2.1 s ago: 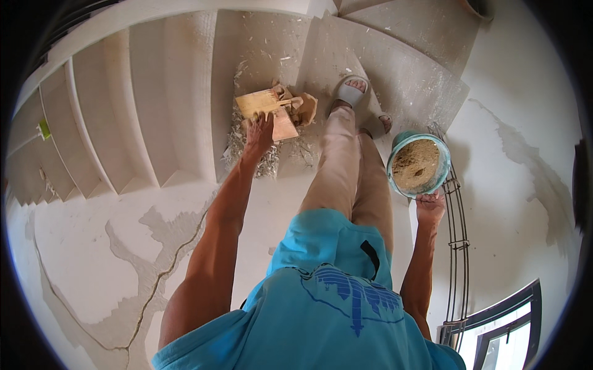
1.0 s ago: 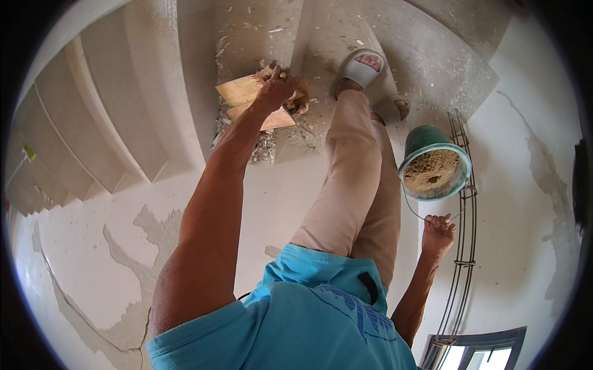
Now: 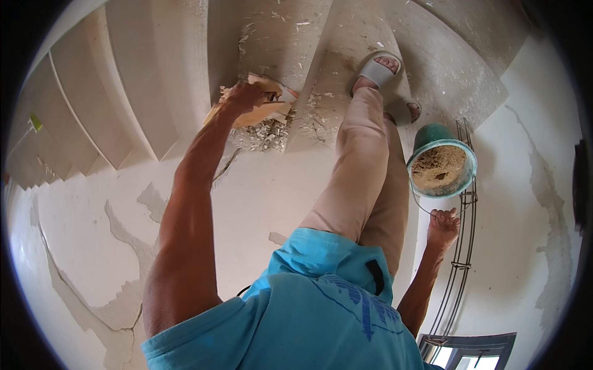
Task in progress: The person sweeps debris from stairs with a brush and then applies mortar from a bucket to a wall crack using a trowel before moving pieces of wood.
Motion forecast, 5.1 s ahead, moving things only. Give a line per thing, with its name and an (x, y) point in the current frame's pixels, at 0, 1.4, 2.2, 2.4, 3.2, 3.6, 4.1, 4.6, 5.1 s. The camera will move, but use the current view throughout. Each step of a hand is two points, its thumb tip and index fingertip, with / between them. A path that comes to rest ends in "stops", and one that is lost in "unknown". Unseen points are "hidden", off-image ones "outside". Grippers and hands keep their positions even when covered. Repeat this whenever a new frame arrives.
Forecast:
bundle of orange and yellow wood scraps: (259, 104) (257, 119) (255, 126) (254, 131) (244, 176) (236, 188) (227, 154) (239, 46) (250, 59)
left hand: (249, 103)/(256, 98) (256, 110)/(250, 98) (252, 119)/(247, 104) (257, 125)/(248, 111) (248, 182)/(246, 176) (243, 200)/(243, 193) (234, 166)/(235, 156) (246, 61)/(246, 57) (253, 96)/(252, 92)

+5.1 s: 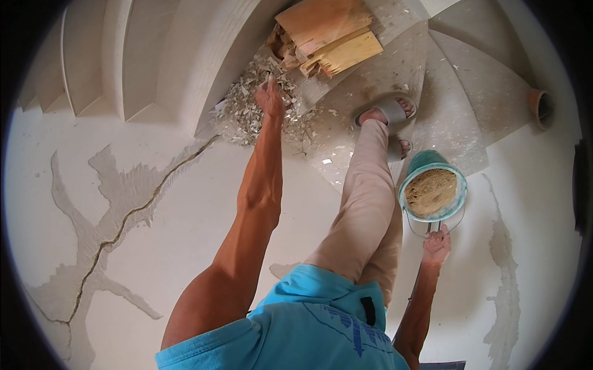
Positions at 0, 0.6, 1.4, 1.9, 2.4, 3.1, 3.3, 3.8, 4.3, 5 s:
pale broken wooden plank: hidden hidden hidden hidden (237, 121) (218, 124) (231, 112) (237, 119) (234, 100) (252, 113)
left hand: (278, 83)/(275, 79) (284, 105)/(288, 94) (290, 99)/(292, 95) (262, 96)/(269, 94) (225, 113)/(229, 111) (179, 145)/(184, 137) (193, 141)/(200, 129) (205, 154)/(207, 138) (191, 106)/(202, 112) (194, 167)/(200, 158)
right hand: (448, 232)/(444, 225) (449, 229)/(443, 223) (444, 231)/(439, 222) (442, 226)/(438, 221) (441, 226)/(437, 215) (442, 220)/(437, 212) (443, 220)/(436, 211) (442, 220)/(436, 211) (443, 219)/(438, 210) (438, 217)/(433, 211)

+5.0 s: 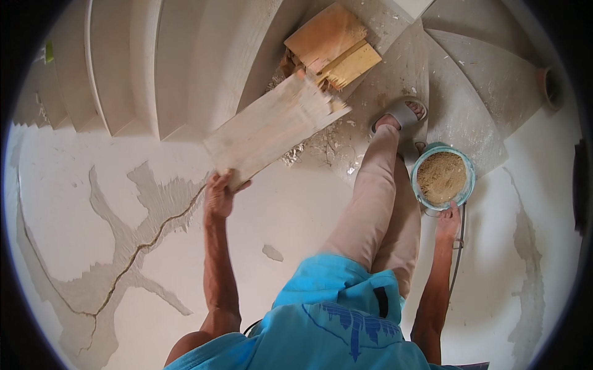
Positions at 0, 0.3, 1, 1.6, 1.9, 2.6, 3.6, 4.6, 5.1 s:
teal bucket of sandy mortar: (442, 178) (442, 175) (442, 172) (441, 171) (440, 170) (440, 171) (448, 186) (440, 190) (441, 187)
bundle of orange and yellow wood scraps: (331, 48) (331, 48) (331, 48) (359, 62) (358, 66) (362, 70) (369, 71) (374, 76) (365, 61)
pale broken wooden plank: (275, 125) (331, 64) (339, 46) (339, 53) (337, 63) (339, 70) (310, 79) (343, 110) (337, 91)
left hand: (229, 172)/(234, 165) (296, 103)/(299, 97) (318, 56)/(290, 36) (324, 48)/(308, 25) (322, 62)/(307, 47) (322, 70)/(312, 70) (284, 86)/(281, 83) (323, 106)/(319, 87) (320, 80)/(317, 50)
right hand: (456, 207)/(451, 201) (455, 208)/(450, 202) (456, 211)/(451, 205) (452, 212)/(448, 205) (453, 210)/(448, 204) (452, 209)/(448, 203) (455, 218)/(452, 212) (448, 226)/(444, 220) (453, 226)/(447, 219)

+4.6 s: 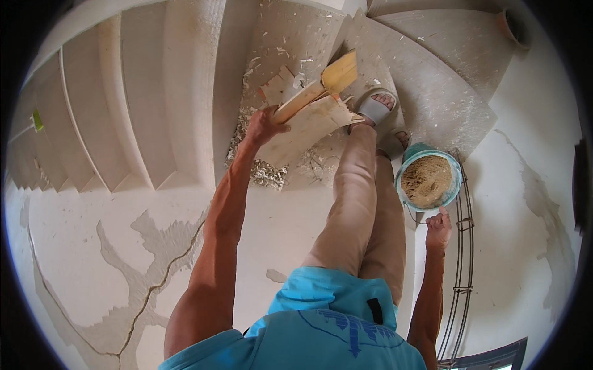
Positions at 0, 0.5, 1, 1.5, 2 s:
teal bucket of sandy mortar: (428, 179) (429, 176) (427, 169) stops
bundle of orange and yellow wood scraps: (313, 89) (311, 76) (313, 76) stops
pale broken wooden plank: (308, 128) (301, 110) (299, 111) (299, 114) (312, 118)
left hand: (287, 129)/(280, 111) (282, 104)/(273, 75) (280, 102)/(269, 78) (282, 110)/(270, 93) (291, 114)/(279, 93)

